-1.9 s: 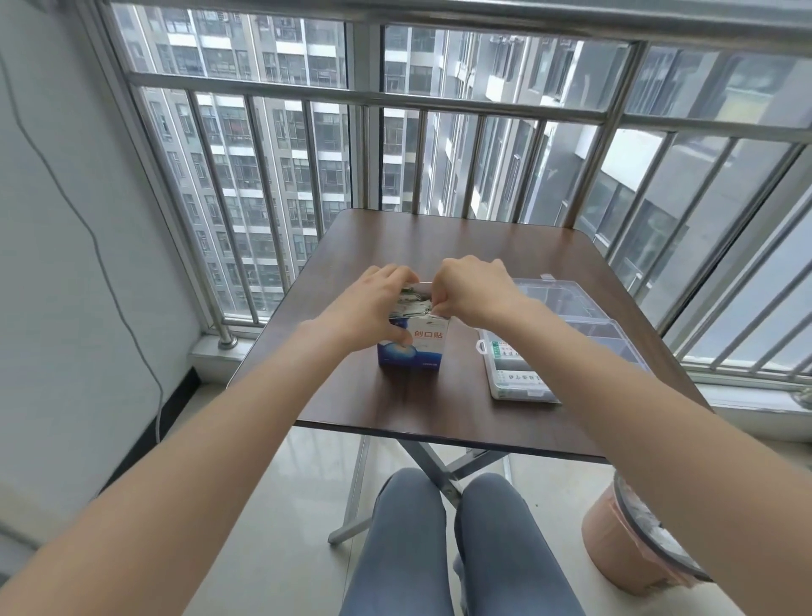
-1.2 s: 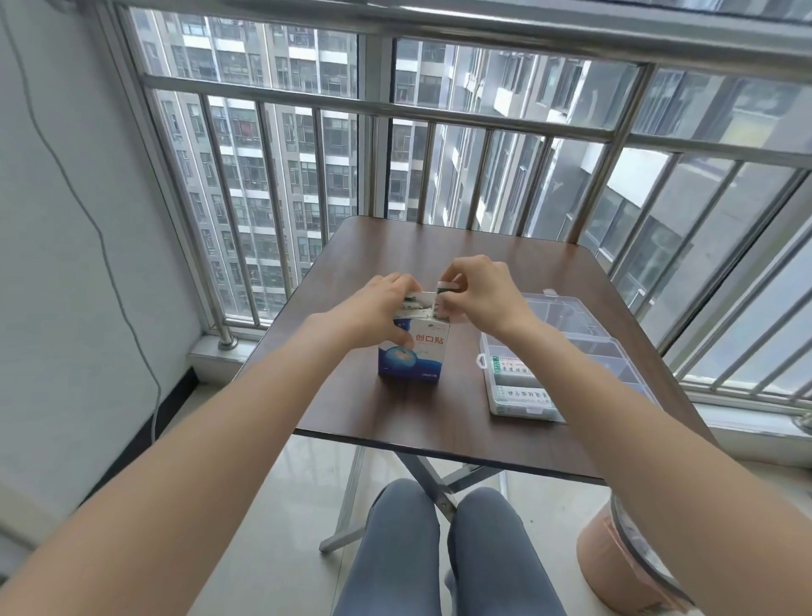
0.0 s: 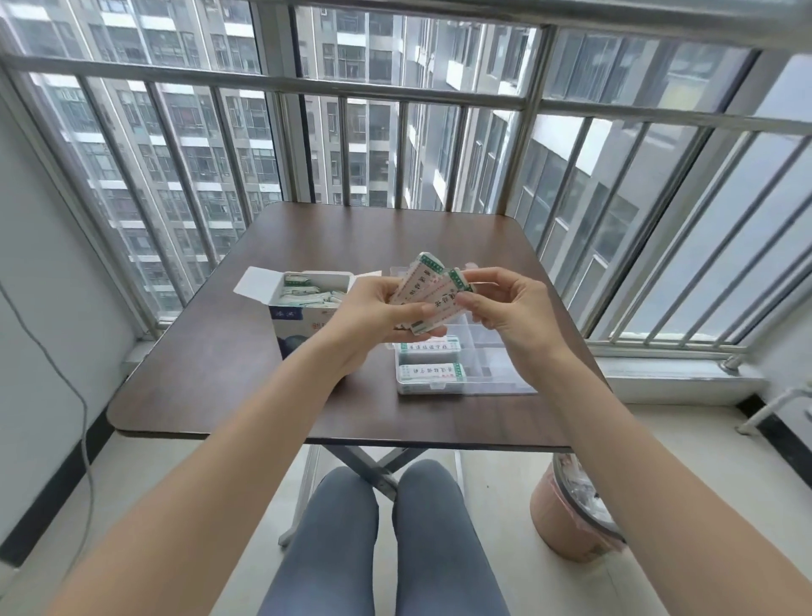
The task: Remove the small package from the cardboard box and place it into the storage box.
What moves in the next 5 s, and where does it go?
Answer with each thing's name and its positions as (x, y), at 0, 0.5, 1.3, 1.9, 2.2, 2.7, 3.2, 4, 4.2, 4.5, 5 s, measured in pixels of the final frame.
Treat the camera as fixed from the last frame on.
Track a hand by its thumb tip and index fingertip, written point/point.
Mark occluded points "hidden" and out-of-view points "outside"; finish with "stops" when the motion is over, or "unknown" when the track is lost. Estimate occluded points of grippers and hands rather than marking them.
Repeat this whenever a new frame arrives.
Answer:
wrapped adhesive bandage: (441, 302) (473, 330) (522, 364) (518, 382) (520, 382) (523, 382) (523, 382) (523, 382) hidden hidden hidden
wrapped adhesive bandage: (434, 290) (456, 304) (492, 324) (506, 347) (500, 338) (500, 339) (509, 333) (523, 346) (518, 373) (515, 381) (518, 381)
wrapped adhesive bandage: (417, 279) (457, 302) (496, 317) (513, 336) (509, 327) (508, 327) (514, 323) (513, 313) (497, 305) (512, 329) (522, 343)
left hand: (436, 312)/(442, 295) (462, 323)/(470, 324) (491, 337)/(489, 341) (495, 350)/(492, 360) (496, 347)/(489, 352) (496, 348)/(487, 351) (505, 345)/(505, 347) (499, 320)/(504, 333) (488, 297)/(485, 326) (502, 322)/(497, 347) (504, 333)/(502, 358)
right hand: (455, 297)/(456, 279) (483, 311)/(487, 310) (533, 354)/(532, 354) (540, 360)/(527, 358) (541, 358)/(524, 363) (534, 356)/(527, 361) (540, 343)/(525, 334) (545, 335)/(545, 332) (539, 357)/(538, 357) stops

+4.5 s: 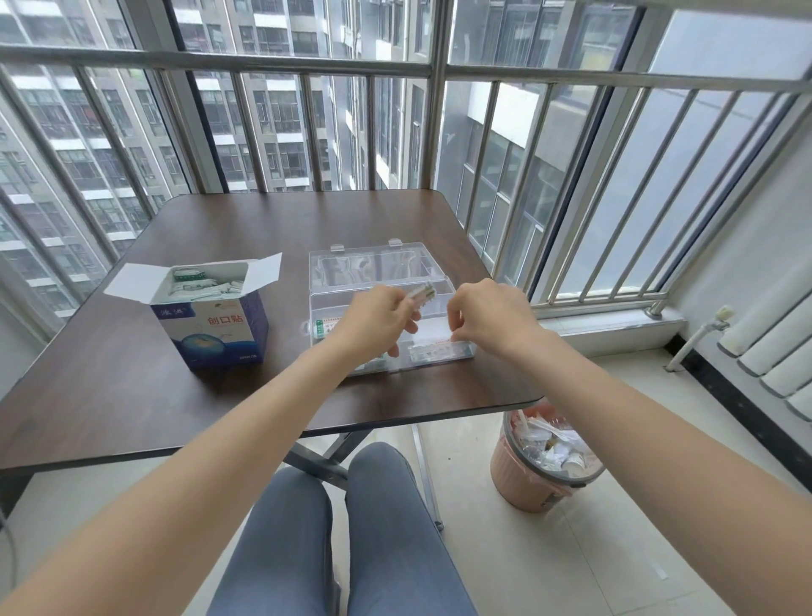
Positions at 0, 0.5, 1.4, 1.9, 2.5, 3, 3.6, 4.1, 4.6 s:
wrapped adhesive bandage: (419, 296) (432, 310) (442, 344) (439, 351) (421, 351) hidden hidden hidden hidden
wrapped adhesive bandage: hidden hidden hidden hidden hidden hidden (230, 273) (226, 254) (274, 250)
left hand: (414, 292)/(413, 317) (419, 303)/(420, 329) (415, 325)/(434, 334) (425, 329)/(433, 329) (237, 280)/(244, 224) (199, 324)/(205, 265) (198, 324)/(200, 267) (196, 324)/(199, 268) (274, 231)/(301, 267)
right hand: (458, 330)/(454, 329) (455, 326)/(452, 326) (460, 327)/(448, 321) (455, 328)/(449, 330) (312, 242)/(294, 232) (230, 273)/(232, 274) (225, 246)/(235, 250) (233, 219)/(227, 219) (303, 225)/(286, 218)

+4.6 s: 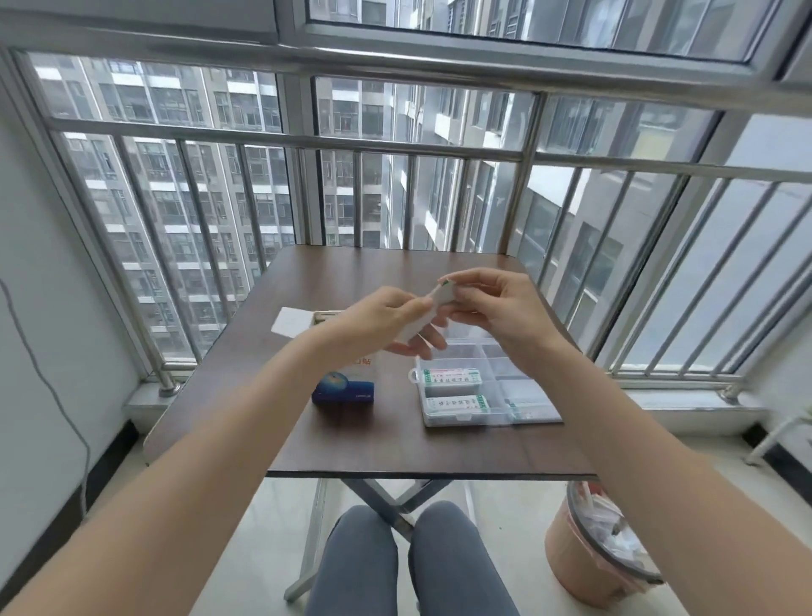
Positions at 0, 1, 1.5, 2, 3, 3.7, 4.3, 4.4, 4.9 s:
wrapped adhesive bandage: hidden (546, 387) (537, 408) (545, 411) hidden hidden hidden hidden hidden
wrapped adhesive bandage: (426, 310) (519, 341) (529, 368) (540, 377) (545, 410) hidden hidden hidden hidden
wrapped adhesive bandage: hidden hidden hidden hidden hidden hidden hidden (365, 327) (401, 287)
left hand: (433, 296)/(444, 326) (507, 340)/(505, 354) (514, 364)/(512, 362) (535, 373)/(530, 371) (530, 386)/(532, 377) (376, 367)/(377, 293) (353, 366)/(358, 314) (351, 367)/(356, 314) (411, 302)/(396, 269)
right hand: (452, 291)/(442, 285) (563, 379)/(557, 374) (556, 394)/(543, 398) (558, 365)/(545, 364) (558, 394)/(552, 390) (404, 313)/(396, 308) (366, 315)/(370, 306) (360, 312)/(372, 310) (427, 273)/(426, 278)

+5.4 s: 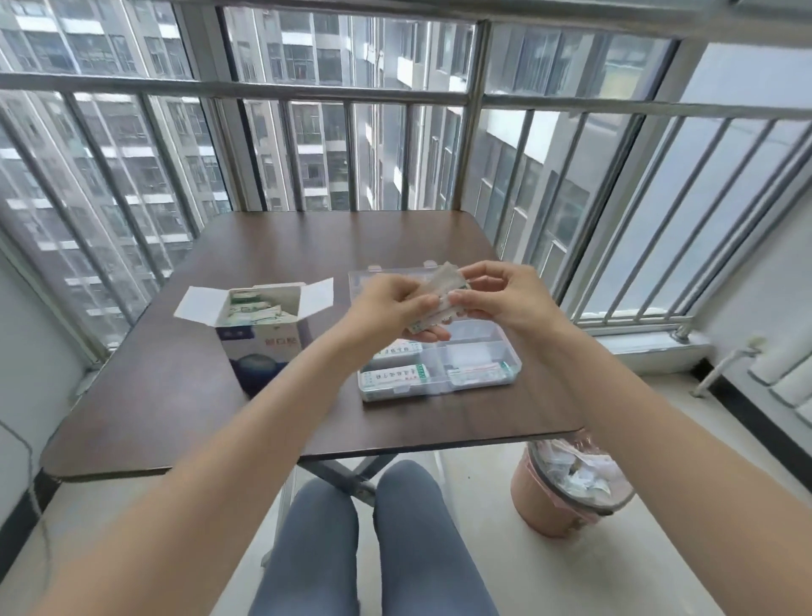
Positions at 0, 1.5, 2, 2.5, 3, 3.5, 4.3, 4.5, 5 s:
wrapped adhesive bandage: (438, 309) (474, 376) (474, 380) (482, 374) (482, 374) (482, 374) hidden hidden hidden
wrapped adhesive bandage: (435, 291) (440, 319) (432, 313) (435, 315) (465, 328) (476, 341) (482, 365) (481, 366) (480, 373)
left hand: (436, 299)/(441, 305) (439, 325)/(438, 318) (430, 319)/(430, 317) (436, 321)/(433, 318) (460, 319)/(475, 331) (473, 349)/(480, 331) (461, 355)/(481, 358) (460, 350)/(478, 349) (461, 341)/(468, 333)
right hand: (446, 300)/(450, 284) (487, 358)/(482, 361) (463, 353)/(439, 372) (470, 332)/(457, 331) (478, 313)/(473, 321) (496, 337)/(500, 335) (494, 353)/(489, 352) (496, 353)/(487, 356) (496, 337)/(493, 337)

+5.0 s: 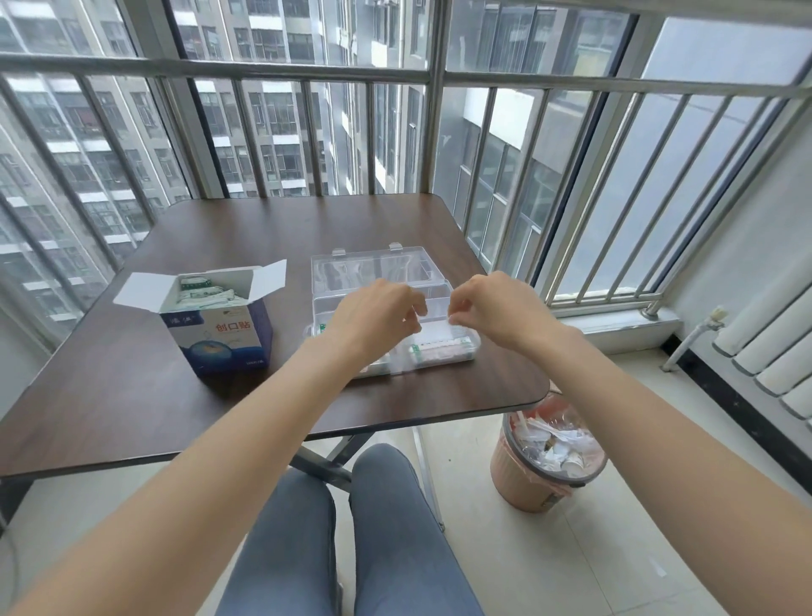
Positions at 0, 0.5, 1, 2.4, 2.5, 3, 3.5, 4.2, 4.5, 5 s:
wrapped adhesive bandage: hidden hidden hidden hidden hidden (409, 281) (433, 338) (438, 344) (438, 344) hidden
wrapped adhesive bandage: hidden hidden hidden hidden hidden (396, 257) (410, 293) (412, 301) (409, 297) (433, 342)
wrapped adhesive bandage: hidden hidden hidden hidden hidden (374, 246) (396, 278) (387, 281) (395, 275) (387, 277)
wrapped adhesive bandage: hidden hidden hidden (340, 252) (354, 256) (387, 250) (404, 278) (401, 281) (406, 275) (396, 277)
left hand: (414, 315)/(422, 307) (226, 336)/(224, 242) (207, 331)/(216, 262) (338, 257)/(355, 267) (355, 267)/(368, 267) (381, 263)/(394, 260) (395, 290)/(405, 288) (400, 301)/(404, 294) (387, 289)/(406, 283) (375, 288)/(394, 284)
right hand: (451, 310)/(448, 311) (283, 262)/(267, 258) (234, 293)/(238, 287) (355, 226)/(365, 233) (369, 244)/(380, 241) (431, 278)/(433, 265) (451, 328)/(446, 329) (436, 290)/(432, 298) (434, 279)/(432, 292) (454, 331)/(451, 325)

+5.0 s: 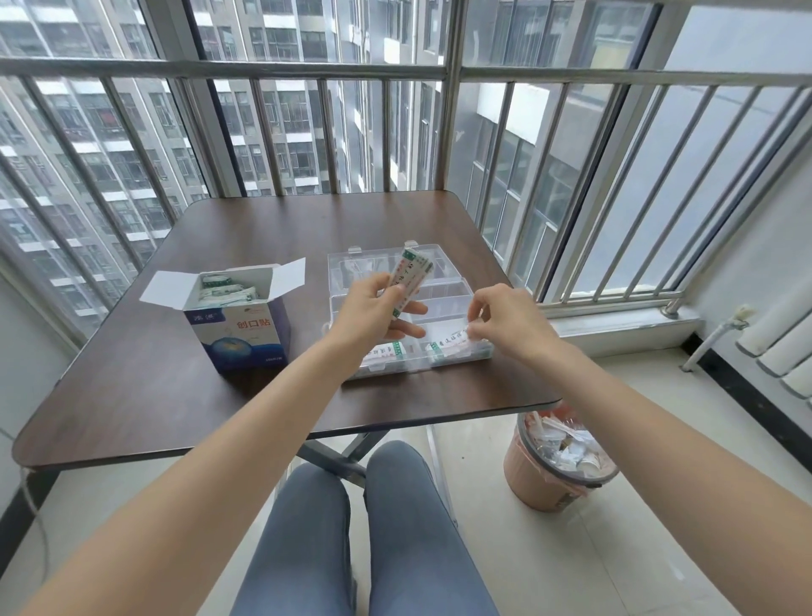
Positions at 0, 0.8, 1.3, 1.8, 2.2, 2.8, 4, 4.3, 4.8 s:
wrapped adhesive bandage: (407, 277) (433, 298) (442, 303) (457, 335) (453, 342) (464, 343) hidden hidden hidden
wrapped adhesive bandage: (416, 277) (423, 277) (436, 281) (430, 289) (446, 302) (460, 310) (458, 340) (459, 340) (451, 350)
left hand: (396, 287)/(414, 284) (412, 278)/(435, 292) (430, 292)/(448, 300) (413, 298)/(422, 312) (426, 304)/(432, 323) (456, 312)/(459, 305) (444, 338)/(445, 333) (448, 335)/(443, 329) (356, 284)/(349, 238)
right hand: (473, 331)/(470, 325) (446, 297)/(449, 291) (452, 298)/(459, 295) (471, 320)/(474, 318) (474, 325)/(474, 316) (463, 300)/(463, 307) (469, 331)/(475, 323) (469, 328)/(476, 325) (382, 273)/(365, 252)

